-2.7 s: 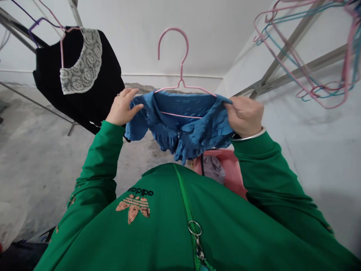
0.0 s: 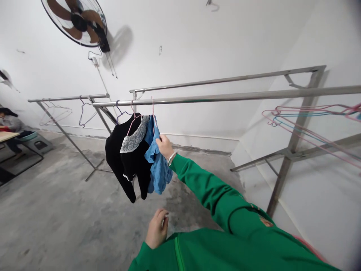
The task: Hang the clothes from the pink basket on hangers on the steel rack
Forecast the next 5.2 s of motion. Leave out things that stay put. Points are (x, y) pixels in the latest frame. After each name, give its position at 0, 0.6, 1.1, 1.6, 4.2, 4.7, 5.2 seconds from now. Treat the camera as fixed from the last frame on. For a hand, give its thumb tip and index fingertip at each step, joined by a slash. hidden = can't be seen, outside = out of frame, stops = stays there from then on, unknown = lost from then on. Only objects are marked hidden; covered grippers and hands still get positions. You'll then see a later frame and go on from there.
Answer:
blue ruffled blouse: (158, 162) (153, 166) (220, 147) stops
light gray shirt: outside outside outside outside hidden (263, 172) (226, 172)
left hand: (166, 217)/(170, 215) (170, 225)/(175, 224) unknown
right hand: (156, 139)/(158, 141) (151, 141)/(153, 142) outside outside unknown

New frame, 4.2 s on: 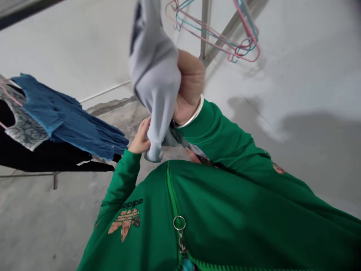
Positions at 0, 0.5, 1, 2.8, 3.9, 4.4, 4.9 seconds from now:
light gray shirt: hidden (161, 102) (137, 118) (131, 114) (153, 153) (150, 154) (154, 152)

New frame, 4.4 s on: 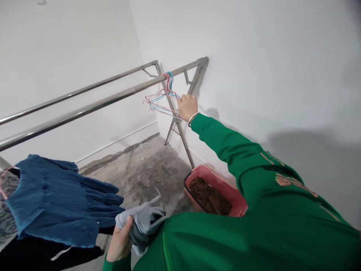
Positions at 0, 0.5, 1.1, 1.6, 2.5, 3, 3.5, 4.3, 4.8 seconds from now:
light gray shirt: (144, 222) (148, 219) (151, 217) (136, 213) (137, 207) (144, 203) (144, 199) (148, 196) (137, 204)
pink hanger: (167, 98) (164, 99) (155, 97) (165, 158) (160, 193) (167, 185) (166, 191) (155, 175) (159, 193)
left hand: (132, 214)/(135, 211) (132, 216)/(136, 212) (141, 211)/(142, 203) (116, 202)/(117, 201) (137, 186)/(137, 193) (126, 182)/(125, 187) (139, 179)/(136, 185) (134, 181)/(133, 182) (132, 193)/(133, 189)
right hand: (178, 107)/(179, 102) (183, 101)/(181, 101) (171, 95)/(174, 98) (167, 158)/(167, 153) (158, 193)/(158, 198) (169, 181)/(170, 184) (166, 190)/(165, 194) (170, 180)/(169, 182) (162, 204)/(158, 199)

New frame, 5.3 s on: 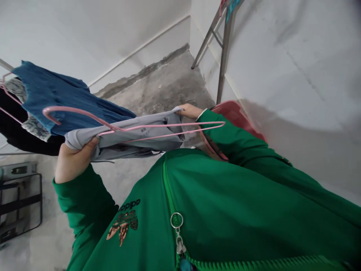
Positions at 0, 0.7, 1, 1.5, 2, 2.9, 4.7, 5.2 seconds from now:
light gray shirt: (135, 135) (144, 121) (144, 120) (139, 121) (137, 117) (158, 113) (160, 140) (162, 139)
pink hanger: (127, 132) (127, 113) (127, 109) (113, 102) (118, 105) (144, 82) (156, 138) (155, 141)
left hand: (98, 138)/(96, 134) (100, 131)/(100, 121) (105, 125)/(106, 118) (96, 119)/(93, 111) (98, 118)/(97, 112) (145, 141)/(147, 135) (154, 143)/(156, 142) (158, 132)/(159, 127)
right hand: (173, 114)/(174, 116) (191, 80)/(198, 82) (194, 78)/(202, 76) (189, 116)/(184, 113) (188, 97)/(187, 83) (182, 67)/(180, 68) (174, 126)/(166, 107) (174, 130)/(171, 106)

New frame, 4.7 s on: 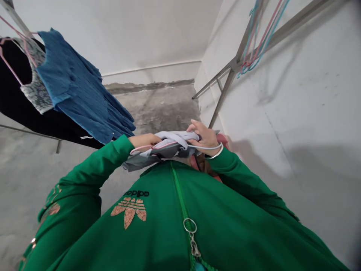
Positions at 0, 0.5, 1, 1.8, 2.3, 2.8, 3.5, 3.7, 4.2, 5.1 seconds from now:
light gray shirt: (168, 148) (165, 148) (166, 150) (166, 114) (151, 109) (156, 117) (161, 119) (161, 119) (165, 116) (162, 123)
pink hanger: (165, 145) (159, 148) (161, 142) (147, 90) (133, 80) (149, 94) (144, 100) (136, 101) (134, 103) (152, 105)
left hand: (160, 149)/(160, 149) (160, 140)/(162, 136) (160, 142)/(160, 142) (129, 98)/(131, 97) (110, 88)/(111, 87) (133, 100)/(134, 101) (130, 106)/(130, 107) (123, 107)/(124, 106) (120, 106)/(120, 106) (133, 104)/(135, 105)
right hand: (186, 139)/(187, 120) (186, 142)/(191, 120) (189, 139)/(196, 116) (198, 102)/(210, 69) (211, 95)/(218, 88) (169, 103)/(185, 89) (215, 80)/(206, 89) (225, 86)/(218, 96) (236, 104)/(234, 101) (199, 116)/(196, 114)

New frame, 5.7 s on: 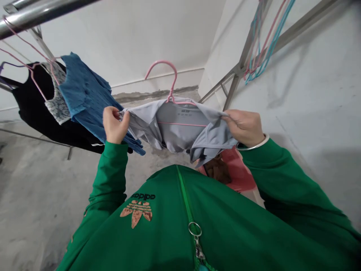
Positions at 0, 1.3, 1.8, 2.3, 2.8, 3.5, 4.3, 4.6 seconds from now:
light gray shirt: (178, 129) (178, 116) (177, 116) (175, 117) (180, 125) (173, 134) (168, 130) (168, 131)
pink hanger: (172, 107) (188, 78) (181, 85) (178, 89) (177, 103) (160, 115) stops
left hand: (127, 114)/(119, 112) (112, 105)/(102, 103) (133, 111)/(133, 116) (149, 143)/(148, 142) (142, 121)/(140, 124) unknown
right hand: (222, 117)/(218, 116) (242, 106)/(235, 107) (228, 108)/(227, 114) (227, 107)/(224, 110) (224, 114)/(221, 114) (214, 116)/(212, 115) (210, 113)/(207, 113) (211, 115)/(209, 115)

